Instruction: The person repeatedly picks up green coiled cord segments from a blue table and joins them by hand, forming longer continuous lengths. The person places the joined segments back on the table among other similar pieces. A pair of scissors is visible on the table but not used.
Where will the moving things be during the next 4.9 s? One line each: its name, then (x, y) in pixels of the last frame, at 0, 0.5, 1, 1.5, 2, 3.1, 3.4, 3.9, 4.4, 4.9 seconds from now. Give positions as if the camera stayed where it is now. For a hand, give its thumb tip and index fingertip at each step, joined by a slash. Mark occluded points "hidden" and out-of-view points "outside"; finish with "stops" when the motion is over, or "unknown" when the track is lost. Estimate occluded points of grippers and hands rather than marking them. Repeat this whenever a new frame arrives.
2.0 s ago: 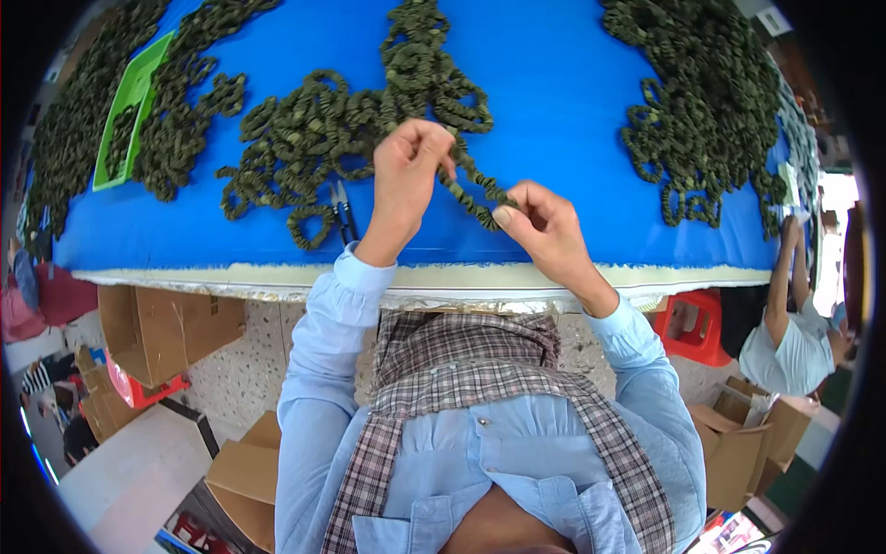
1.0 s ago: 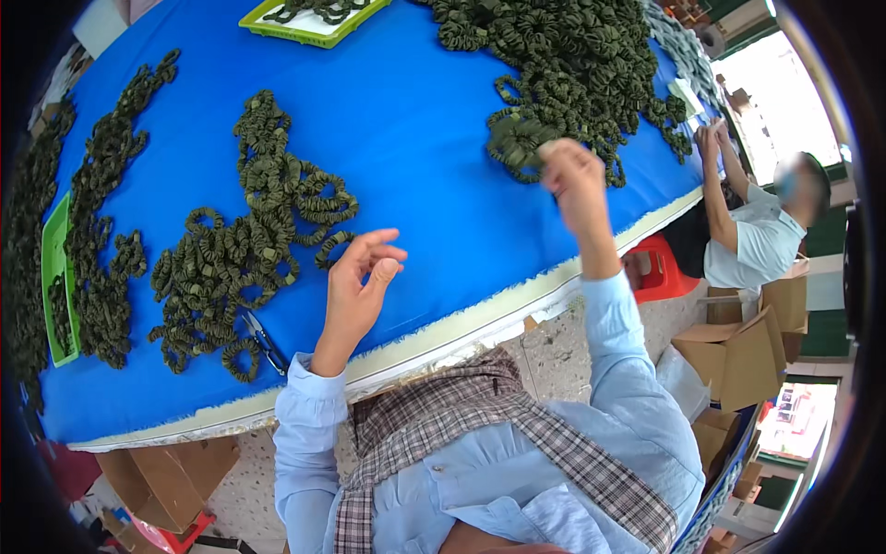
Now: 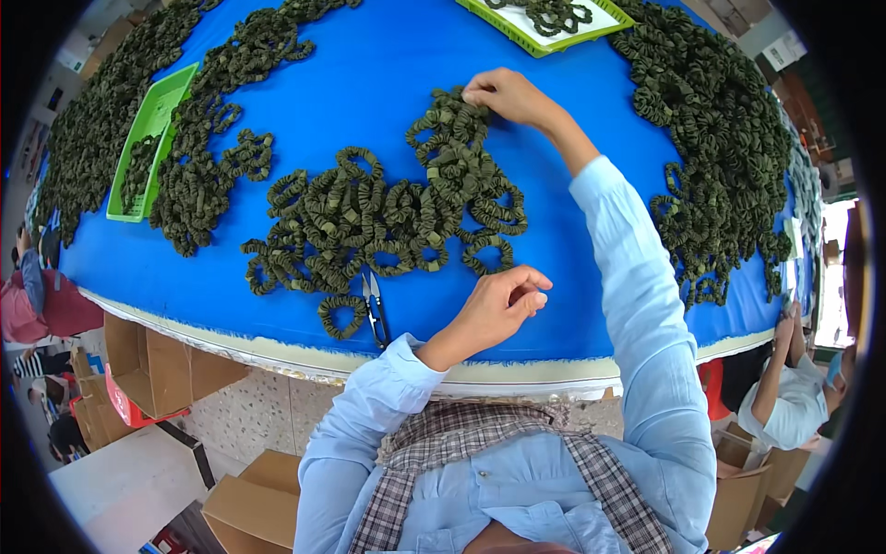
green coiled fabric loop: (464, 104) (546, 161) (548, 270) (544, 281) (544, 300) (527, 304) (524, 305) (516, 302) stops
left hand: (544, 297)/(547, 288) (523, 261)/(518, 232) (520, 260)/(519, 243) (523, 264)/(522, 247) (525, 275)/(524, 267) (487, 280)/(487, 271) (501, 297)/(506, 290) (483, 290)/(474, 304) (503, 299)/(499, 302) (473, 291)/(469, 308)
right hand: (467, 95)/(467, 95) (572, 161)/(568, 139) (573, 272)/(570, 233) (561, 278)/(553, 248) (573, 270)/(553, 247) (528, 299)/(528, 292) (526, 310)/(526, 292) (524, 303)/(524, 295) (524, 310)/(524, 283) (528, 303)/(531, 296)

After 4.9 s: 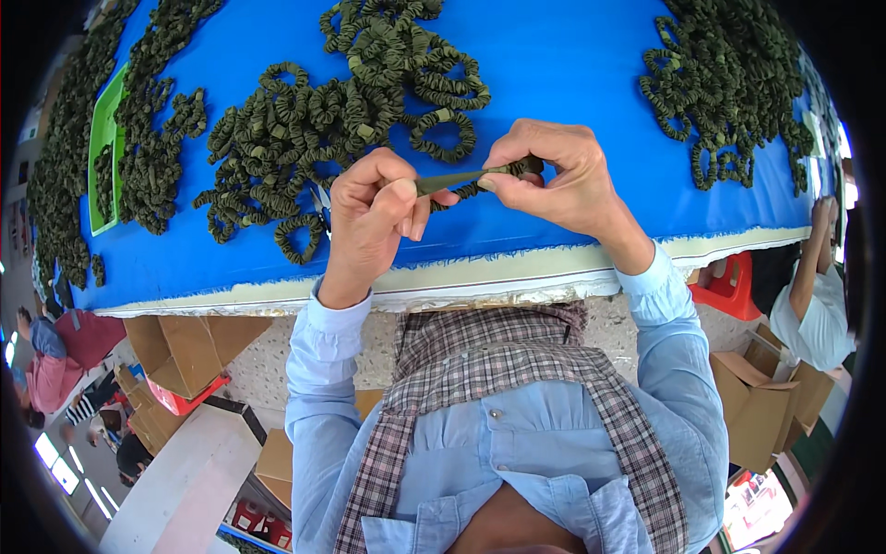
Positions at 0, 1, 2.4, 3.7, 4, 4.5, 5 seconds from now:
green coiled fabric loop: (471, 180) (474, 182) (468, 184) (469, 177) (468, 178) (464, 178) (451, 153)
left hand: (409, 174)/(413, 197) (427, 179)/(433, 192) (448, 171)/(448, 183) (451, 169)/(451, 181) (454, 169)/(451, 181) (447, 169)/(445, 179) (420, 150)/(433, 129)
right hand: (493, 179)/(495, 170) (468, 204)/(472, 159) (469, 192)/(464, 168) (478, 187)/(478, 164) (469, 186)/(458, 160) (471, 184)/(467, 163) (482, 149)/(474, 147)

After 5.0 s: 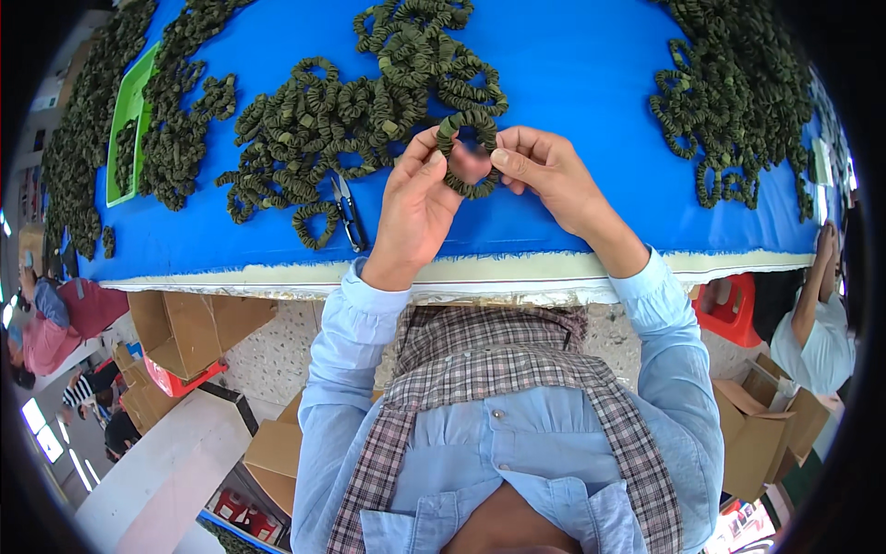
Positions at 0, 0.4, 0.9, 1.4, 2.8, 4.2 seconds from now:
green coiled fabric loop: (468, 155) (479, 174) hidden hidden hidden hidden
green coiled fabric loop: hidden hidden (434, 2) (422, 6) (517, 137) (513, 154)
left hand: (439, 150)/(453, 132) (459, 138)/(463, 122) (472, 130)/(473, 114) (487, 152)/(493, 140) (469, 143)/(466, 122) (464, 136)/(474, 128)
right hand: (497, 153)/(490, 152) (495, 166)/(497, 177) outside (451, 6)/(460, 4) (556, 140)/(549, 145) (544, 129)/(529, 133)

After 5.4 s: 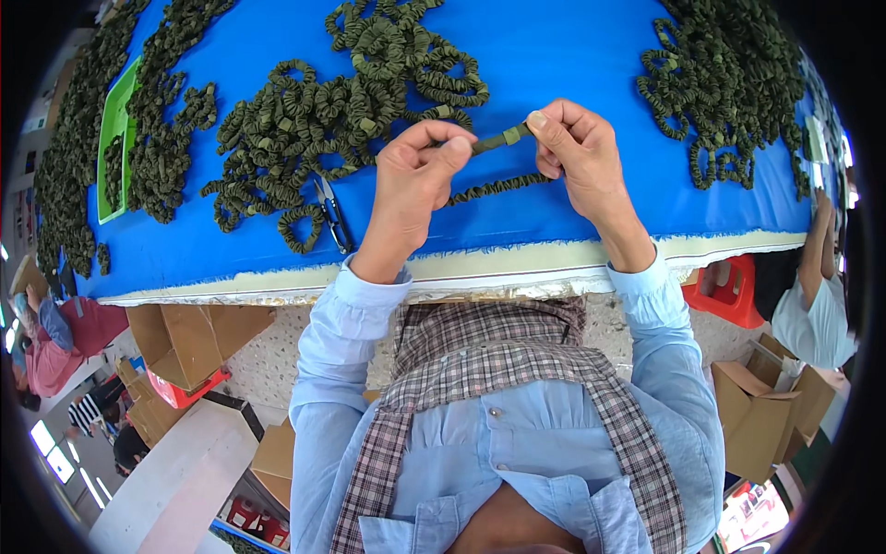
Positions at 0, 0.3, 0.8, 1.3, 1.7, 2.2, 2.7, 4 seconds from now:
green coiled fabric loop: (496, 162) (500, 156) (505, 153) (494, 163) (502, 158) (501, 154) (498, 157) (513, 150)
left hand: (466, 140)/(468, 140) (496, 149)/(486, 139) (504, 142)/(500, 133) (488, 147)/(484, 141) (507, 151)/(501, 134) (466, 156)/(469, 143) (466, 155)/(479, 129) (477, 141)/(491, 122)
right hand: (533, 115)/(537, 135) (528, 116)/(533, 135) (529, 116)/(530, 135) (508, 152)/(511, 158) (520, 131)/(530, 145) (542, 119)/(551, 128) (533, 125)/(536, 139) (526, 120)/(518, 139)

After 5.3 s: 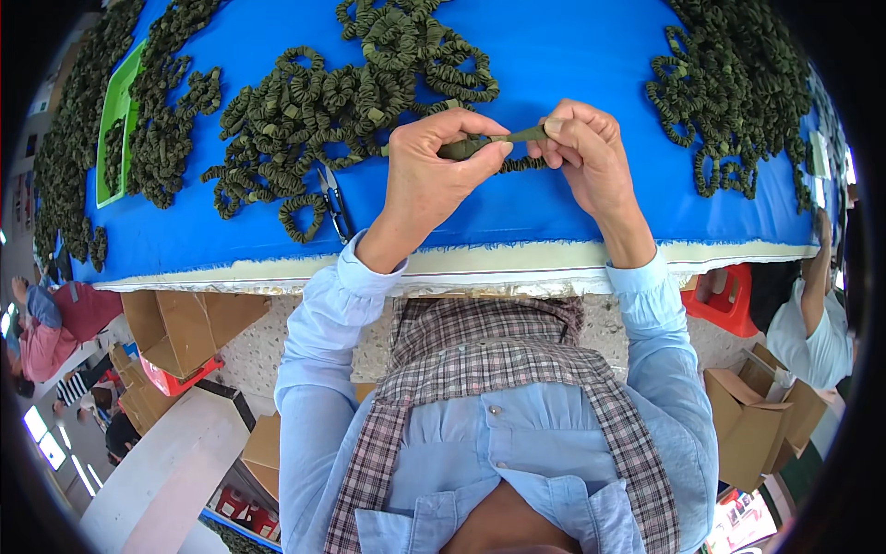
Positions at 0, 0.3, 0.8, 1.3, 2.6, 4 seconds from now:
green coiled fabric loop: (505, 148) (497, 165) (500, 166) (492, 173) (490, 174) (498, 166)
left hand: (502, 151)/(499, 133) (497, 159)/(501, 140) (509, 163)/(503, 144) (491, 174)/(488, 159) (487, 173)/(481, 155) (487, 160)/(479, 143)
right hand: (552, 121)/(555, 143) (516, 149)/(514, 163) (520, 145)/(525, 165) (516, 153)/(524, 174) (516, 153)/(516, 166) (503, 151)/(504, 143)

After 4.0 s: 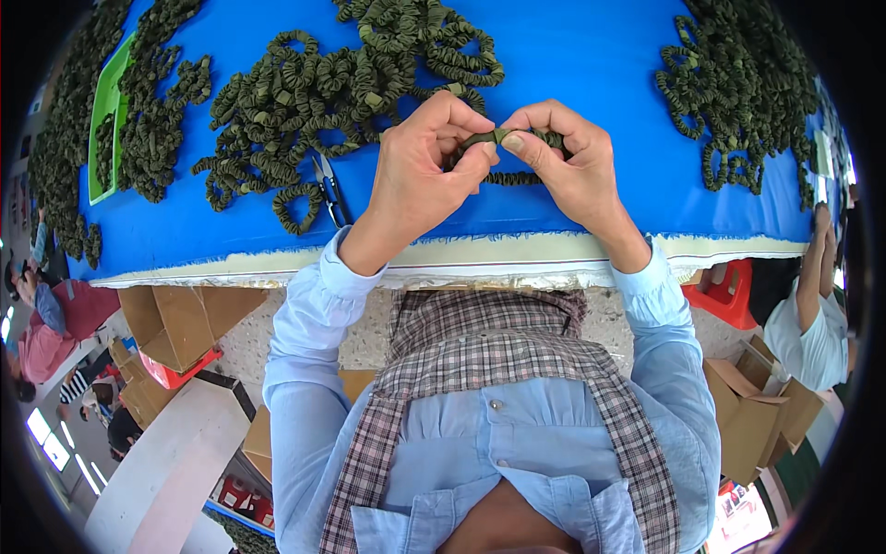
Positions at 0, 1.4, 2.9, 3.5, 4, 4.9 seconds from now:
green coiled fabric loop: (504, 154) (497, 130) hidden hidden hidden hidden
green coiled fabric loop: hidden hidden (481, 53) (499, 112) (496, 112) (505, 175)
left hand: (493, 147)/(484, 130) (478, 126)/(475, 104) (463, 85)/(453, 66) (477, 108)/(479, 102) (478, 112)/(475, 96) (446, 157)/(456, 146)
right hand: (509, 139)/(510, 130) (520, 130)/(520, 101) (511, 45)/(509, 54) (544, 126)/(523, 87) (514, 148)/(514, 115) (514, 193)/(522, 136)

